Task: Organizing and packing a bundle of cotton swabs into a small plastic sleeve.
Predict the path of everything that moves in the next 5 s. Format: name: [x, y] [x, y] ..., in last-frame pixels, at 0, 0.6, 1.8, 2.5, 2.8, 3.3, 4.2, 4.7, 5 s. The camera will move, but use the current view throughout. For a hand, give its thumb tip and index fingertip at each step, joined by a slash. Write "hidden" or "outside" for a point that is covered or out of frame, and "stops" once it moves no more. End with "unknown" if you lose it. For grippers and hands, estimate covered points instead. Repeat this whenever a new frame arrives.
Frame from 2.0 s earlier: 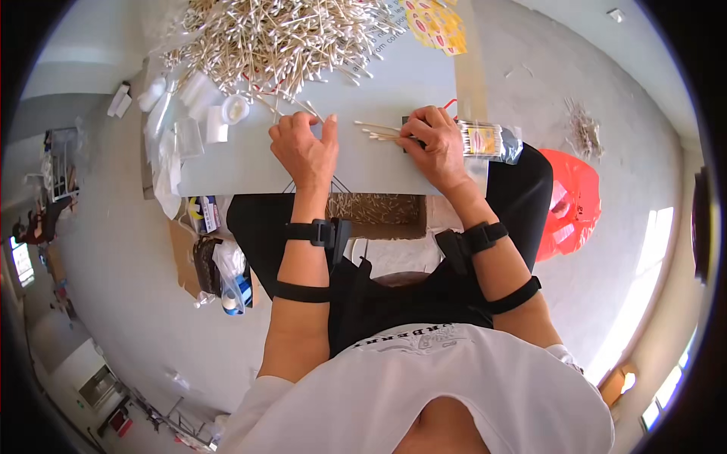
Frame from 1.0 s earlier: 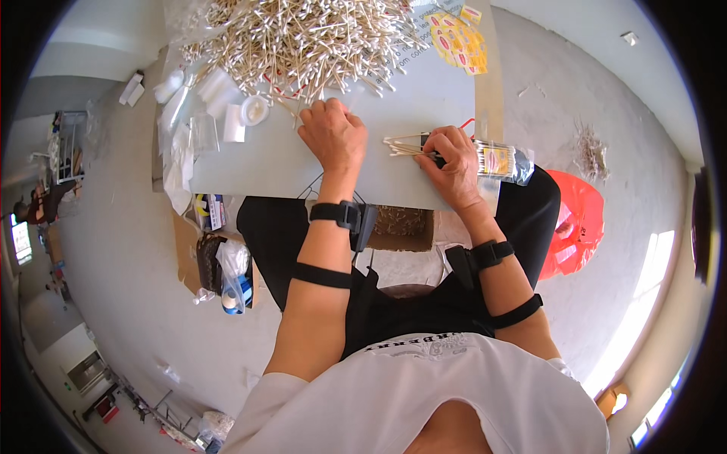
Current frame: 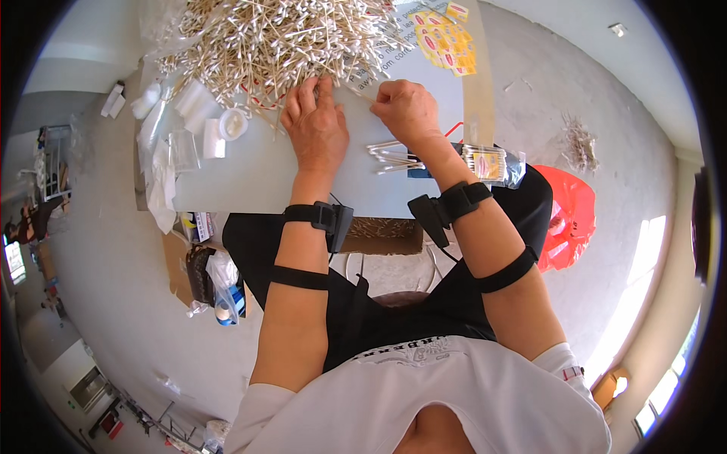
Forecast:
bunch of wooden cotton swabs: [393, 157] [393, 157] [393, 157] [393, 157] [406, 154] [394, 147] [410, 157] stops
left hand: [338, 109]/[329, 80] [331, 111]/[339, 92] [352, 116]/[357, 106] [382, 124]/[381, 121] [382, 131]/[387, 121] [336, 119]/[341, 109] [381, 133]/[376, 106] [413, 185]/[399, 133] [413, 184]/[401, 133]
right hand: [377, 105]/[383, 106] [395, 128]/[403, 125] [359, 94]/[365, 94] [391, 77]/[396, 77] [414, 102]/[415, 103] [406, 140]/[403, 127] [430, 133]/[430, 112] [424, 173]/[428, 170] [426, 180]/[428, 176]

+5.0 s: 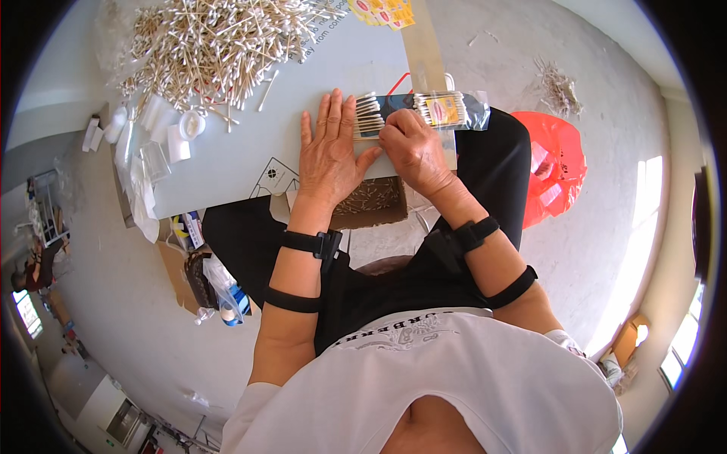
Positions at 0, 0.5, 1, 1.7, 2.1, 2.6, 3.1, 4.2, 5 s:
bunch of wooden cotton swabs: [363, 117] [356, 118] [349, 122] [344, 123] [343, 122] [343, 117] [344, 118] [353, 119] [363, 119]
left hand: [375, 147]/[350, 98] [365, 142]/[330, 92] [363, 147]/[332, 104] [328, 120]/[324, 114] [324, 117]/[320, 114] [332, 142]/[329, 137] [336, 142]/[333, 137] [333, 137]/[334, 136] [372, 144]/[341, 101]
right hand: [386, 139]/[386, 135] [378, 129]/[384, 110] [350, 139]/[345, 97] unknown

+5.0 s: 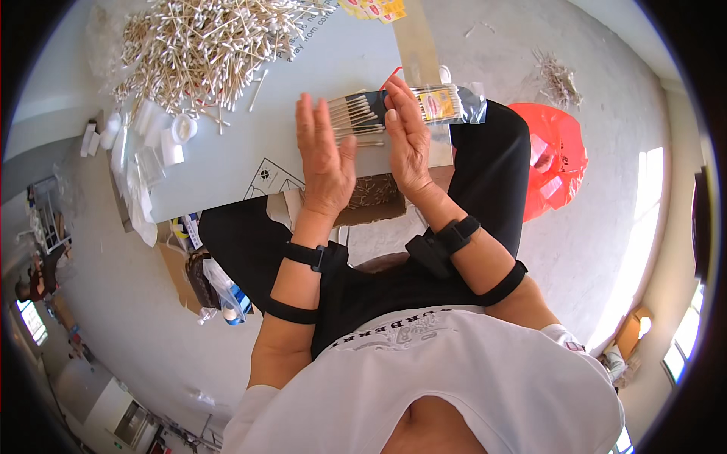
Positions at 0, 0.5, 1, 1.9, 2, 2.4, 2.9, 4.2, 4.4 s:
bunch of wooden cotton swabs: [354, 116] [347, 117] [345, 118] [346, 116] [350, 116] [358, 116] [352, 118] [379, 109] hidden
left hand: [367, 140]/[333, 97] [317, 106]/[299, 84] [320, 136]/[316, 107] [356, 145]/[332, 103] [349, 135]/[320, 94] [362, 136]/[347, 94] [335, 106]/[315, 77] [384, 146]/[365, 96] unknown
right hand: [388, 109]/[388, 84] [367, 89]/[367, 67] [363, 125]/[366, 121] [361, 125]/[354, 117] [377, 103]/[370, 85] [371, 100]/[364, 77] [370, 96]/[371, 73] [426, 105]/[428, 73] [425, 105]/[426, 74]

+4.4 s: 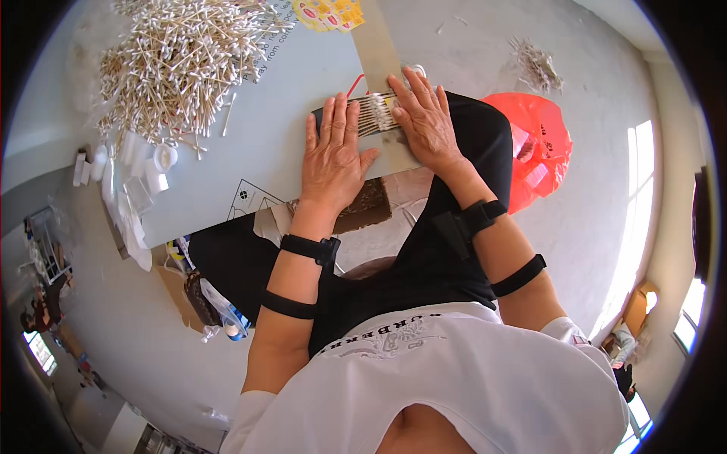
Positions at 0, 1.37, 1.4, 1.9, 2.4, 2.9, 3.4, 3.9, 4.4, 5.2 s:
bunch of wooden cotton swabs: hidden hidden hidden hidden [270, 67] [298, 93] [299, 101] [298, 105] [299, 106] [310, 125]
right hand: [393, 109]/[392, 78] [430, 77]/[432, 72] [429, 77]/[433, 68] [265, 70]/[274, 59] [289, 69]/[293, 70] [322, 92]/[317, 86] [323, 97]/[305, 83] [320, 103]/[307, 92] [324, 113]/[310, 100] [315, 114]/[315, 108]

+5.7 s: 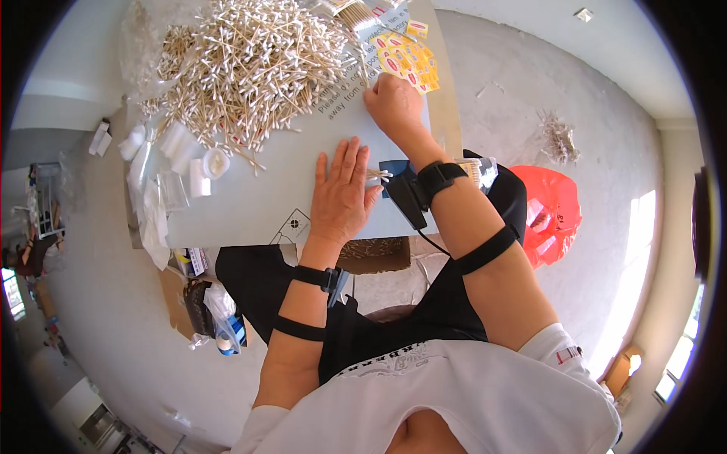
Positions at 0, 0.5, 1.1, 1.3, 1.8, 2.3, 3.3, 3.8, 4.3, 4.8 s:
bunch of wooden cotton swabs: [375, 175] [375, 173] [373, 175] [373, 175] [374, 173] [368, 170] [360, 168] [369, 161] stops
left hand: [376, 189]/[364, 149] [376, 184]/[359, 142] [374, 187]/[361, 147] [374, 187]/[361, 146] [374, 184]/[360, 145] [372, 184]/[349, 144] [350, 123]/[335, 87] [369, 159]/[355, 122] [370, 164]/[340, 130] [365, 171]/[337, 133]
right hand: [368, 93]/[379, 93] [375, 137]/[382, 135] [370, 74]/[377, 72] [380, 94]/[383, 94] [375, 129]/[377, 131] [358, 147]/[362, 145] [348, 111]/[355, 101] [381, 135]/[376, 130] [405, 152]/[402, 132] [400, 149]/[398, 137]

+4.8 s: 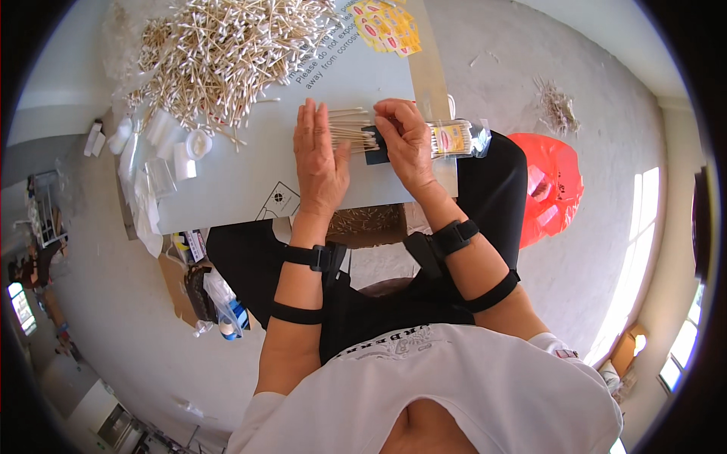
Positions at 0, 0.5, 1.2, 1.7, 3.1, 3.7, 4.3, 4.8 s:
bunch of wooden cotton swabs: [350, 132] [358, 131] [359, 134] [358, 134] [364, 137] [406, 138] [415, 139] [415, 142]
left hand: [350, 139]/[318, 102] [367, 159]/[341, 115] unknown
right hand: [384, 114]/[382, 102] [374, 128]/[375, 126] [381, 145]/[382, 141] [379, 145]/[381, 141] [376, 147]/[372, 117] unknown

